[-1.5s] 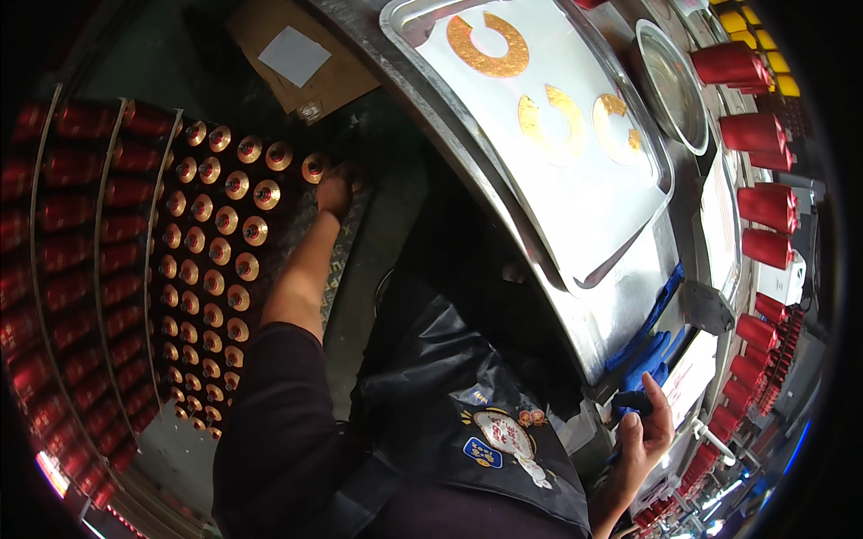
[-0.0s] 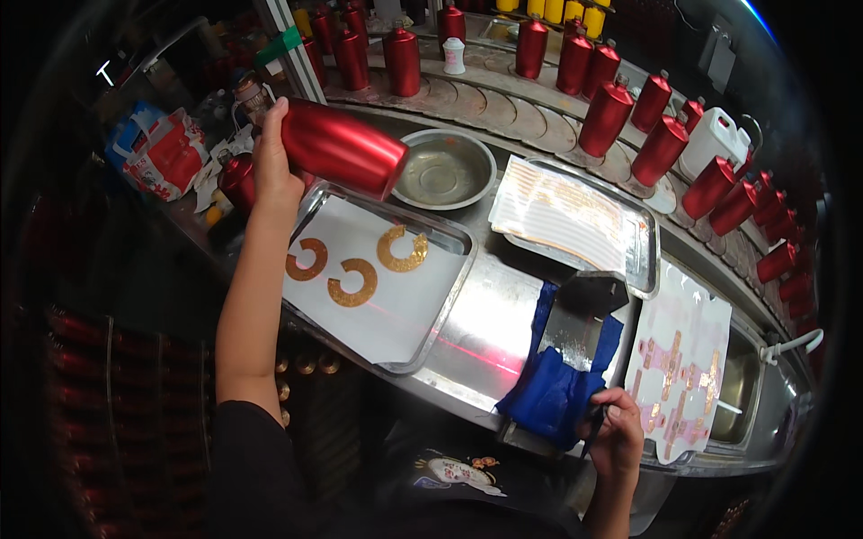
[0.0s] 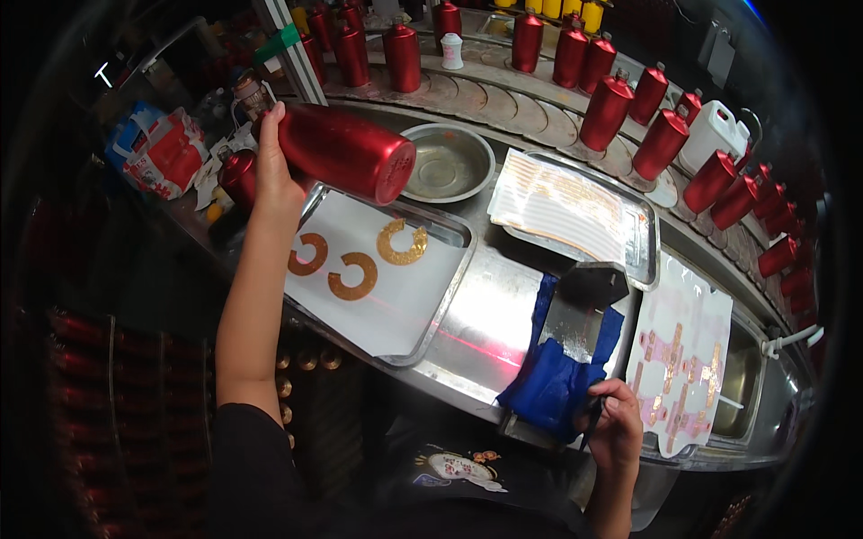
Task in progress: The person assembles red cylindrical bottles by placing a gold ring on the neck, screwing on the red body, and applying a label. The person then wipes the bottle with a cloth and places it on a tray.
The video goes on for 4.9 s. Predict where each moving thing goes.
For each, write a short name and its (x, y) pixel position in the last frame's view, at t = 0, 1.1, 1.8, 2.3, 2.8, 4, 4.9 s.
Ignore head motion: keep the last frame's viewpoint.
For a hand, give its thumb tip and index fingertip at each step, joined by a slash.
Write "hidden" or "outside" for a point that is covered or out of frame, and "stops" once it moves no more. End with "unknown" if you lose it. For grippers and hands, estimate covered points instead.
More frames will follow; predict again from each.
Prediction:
red bottle: (347, 152) (538, 304) (531, 328) (523, 317) (527, 305) (523, 311) (523, 311)
gold C-shaped ring decal: (401, 243) (401, 243) (401, 243) (344, 212) (343, 220) (550, 305) (538, 313)
left hand: (289, 102)/(301, 106) (494, 317)/(470, 264) (341, 216)/(319, 193) (328, 202)/(309, 185) (325, 197)/(316, 188) (508, 303)/(484, 278) (518, 312)/(501, 260)
right hand: (611, 403)/(595, 393) (510, 349)/(554, 283) (527, 390)/(559, 290) (516, 372)/(583, 272) (505, 346)/(571, 272) (583, 292)/(595, 235) (567, 311)/(593, 244)

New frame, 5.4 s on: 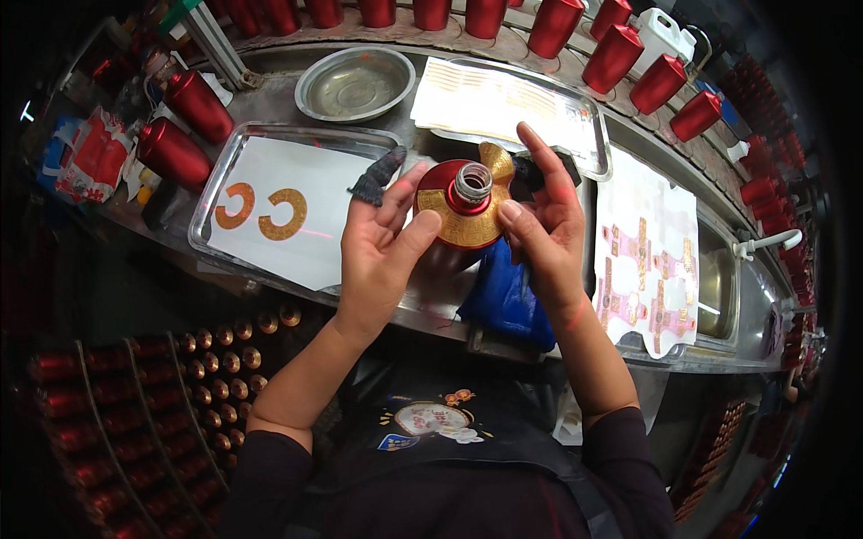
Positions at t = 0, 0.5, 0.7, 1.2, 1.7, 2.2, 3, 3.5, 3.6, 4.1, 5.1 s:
red bottle: (456, 218) (456, 218) (456, 218) (445, 218) (450, 224) (448, 230) (451, 234) (451, 234) (452, 236) (456, 236) (476, 226)
gold C-shaped ring decal: (471, 218) (473, 213) (468, 208) (448, 205) (455, 225) (448, 231) (447, 237) (446, 243) (453, 240) (457, 239) (481, 224)
dark blue squeegee card: hidden hidden hidden hidden hidden hidden hidden hidden (546, 253) (541, 218) (490, 247)
left hand: (433, 220)/(407, 169) (456, 247)/(435, 207) (480, 277)/(452, 235) (482, 266)/(421, 200) (472, 281)/(436, 172) (464, 288)/(443, 178) (457, 243)/(453, 182) (461, 243)/(455, 182) (462, 243)/(455, 182) (464, 246)/(461, 184) (495, 263)/(456, 188)
right hand: (502, 209)/(521, 135) (487, 214)/(519, 131) (492, 197)/(512, 128) (487, 184)/(495, 120) (489, 209)/(505, 138) (485, 223)/(507, 148) (470, 253)/(488, 201) (496, 232)/(497, 203) (552, 190)/(537, 185) (528, 210)/(539, 191) (513, 270)/(494, 255)

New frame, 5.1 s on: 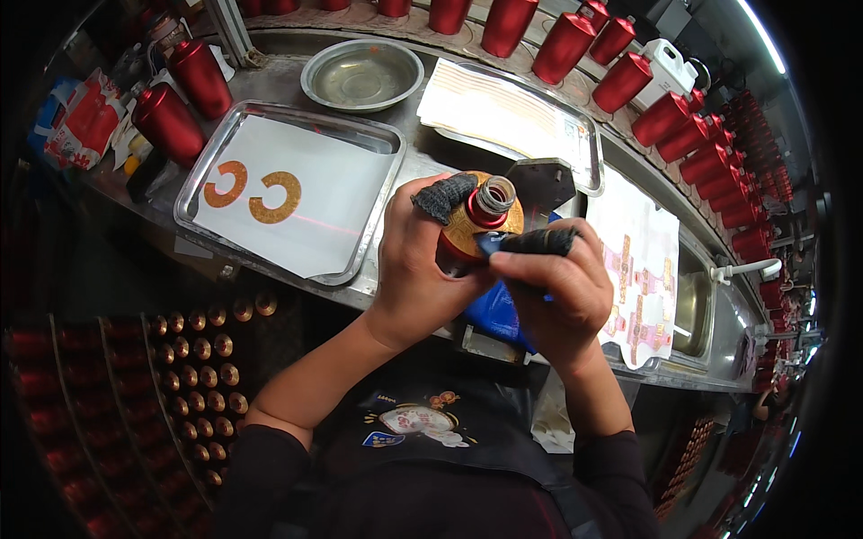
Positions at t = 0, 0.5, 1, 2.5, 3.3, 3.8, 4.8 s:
red bottle: (477, 226) (477, 221) (487, 226) (471, 230) (465, 239) (469, 234) (435, 173)
gold C-shaped ring decal: (480, 225) (485, 221) (487, 215) (476, 228) (469, 243) (474, 237) hidden
dark blue squeegee card: (496, 247) (469, 266) (496, 248) (519, 291) (511, 177) (520, 160) (571, 317)
left hand: (493, 263)/(466, 187) (510, 260)/(455, 191) (497, 274)/(473, 184) (490, 275)/(455, 192) (472, 303)/(454, 181) (467, 293)/(455, 187) (411, 98)/(417, 111)
right hand: (515, 271)/(502, 254) (493, 283)/(478, 271) (504, 261)/(505, 244) (508, 278)/(521, 255) (489, 171)/(489, 152) (500, 171)/(500, 156) (578, 268)/(566, 277)

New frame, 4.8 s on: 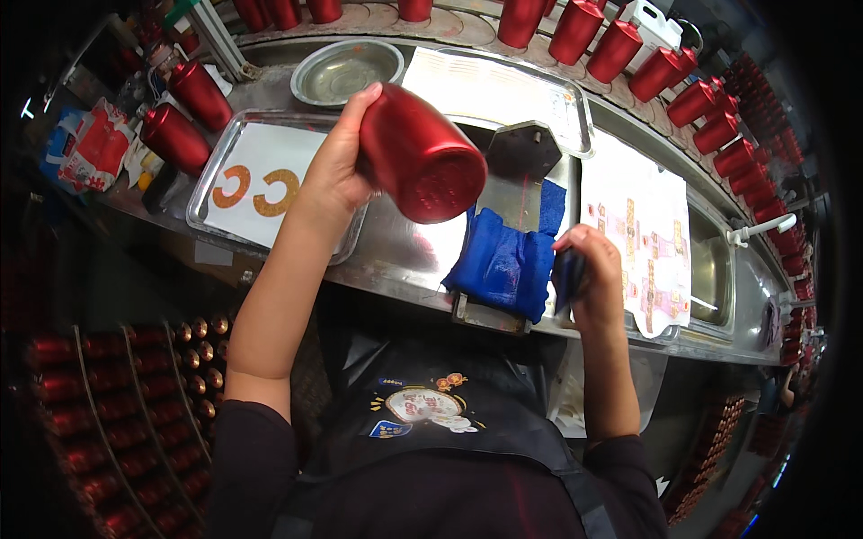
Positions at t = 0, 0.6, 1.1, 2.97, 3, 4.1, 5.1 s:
red bottle: (418, 152) (508, 234) (512, 227) (526, 222) stops
dark blue squeegee card: (566, 279) (553, 322) hidden hidden hidden (558, 360) (560, 360)
thin gold strip decal: hidden hidden hidden (543, 296) (530, 305) (522, 300) (522, 300)
left hand: (379, 84)/(391, 96) (548, 193)/(476, 162) (550, 220)/(484, 162) (517, 278)/(513, 222) (501, 291)/(496, 245) (499, 286)/(486, 232) (496, 285)/(484, 233)
right hand: (568, 227)/(557, 238) (513, 322)/(551, 264) (515, 315)/(542, 262) (579, 287)/(580, 294) (562, 300)/(566, 304) (550, 304)/(553, 312) (552, 304)/(554, 312)

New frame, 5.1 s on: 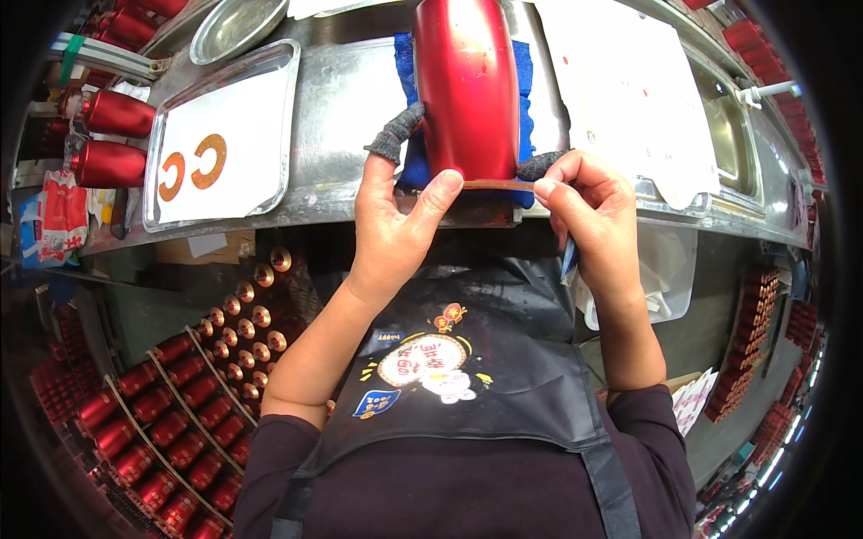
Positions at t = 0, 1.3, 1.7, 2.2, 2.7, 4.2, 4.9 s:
left hand: (454, 173)/(422, 114) (439, 225)/(436, 198) (440, 225)/(453, 194) (476, 193)/(493, 152) (439, 232)/(438, 187) (457, 211)/(473, 181) (441, 227)/(429, 188)
right hand: (540, 182)/(544, 192) (534, 182)/(543, 192) (533, 181)/(542, 191) (523, 187)/(528, 192) (541, 191)/(550, 199) (530, 187)/(537, 194) (539, 194)/(549, 202)

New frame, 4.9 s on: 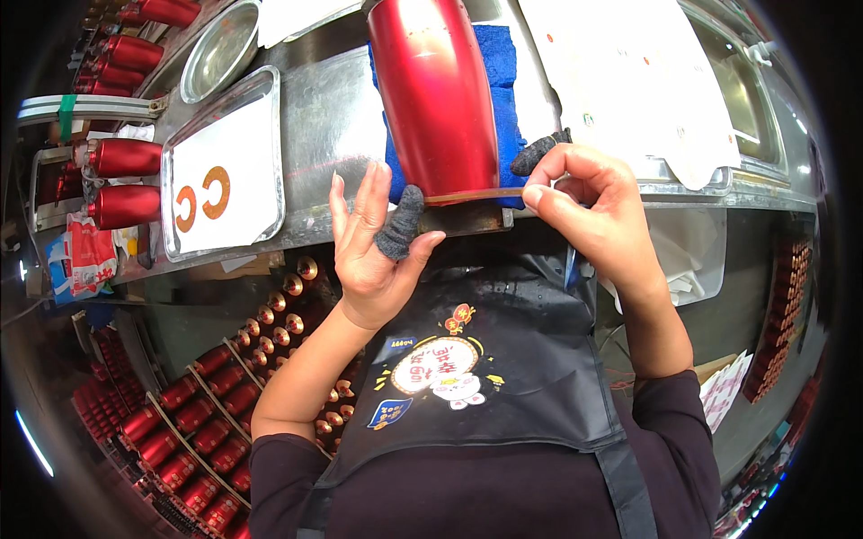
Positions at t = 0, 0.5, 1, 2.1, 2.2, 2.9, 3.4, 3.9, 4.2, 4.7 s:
dark blue squeegee card: (570, 265) (558, 255) (572, 265) (563, 259) (560, 255) (519, 266) (509, 264) (505, 266) (503, 267) (498, 269)
thin gold strip decal: (472, 195) (493, 189) (473, 196) (478, 192) (487, 189) (435, 202) (455, 197) (445, 200) (464, 196) (443, 203)
left hand: (440, 234)/(420, 197) (464, 200)/(471, 154) (440, 234)/(423, 197) (439, 223)/(441, 195) (449, 217)/(463, 191) (428, 235)/(405, 197) (437, 220)/(435, 187) (412, 203)/(385, 136) (419, 198)/(388, 137) (413, 225)/(375, 164)
right hand: (530, 194)/(542, 202) (513, 190)/(521, 197) (529, 195)/(540, 201) (520, 190)/(531, 197) (515, 189)/(526, 196) (467, 197)/(504, 178) (469, 191)/(501, 167) (471, 207)/(490, 154) (445, 191)/(492, 133) (475, 185)/(492, 137)

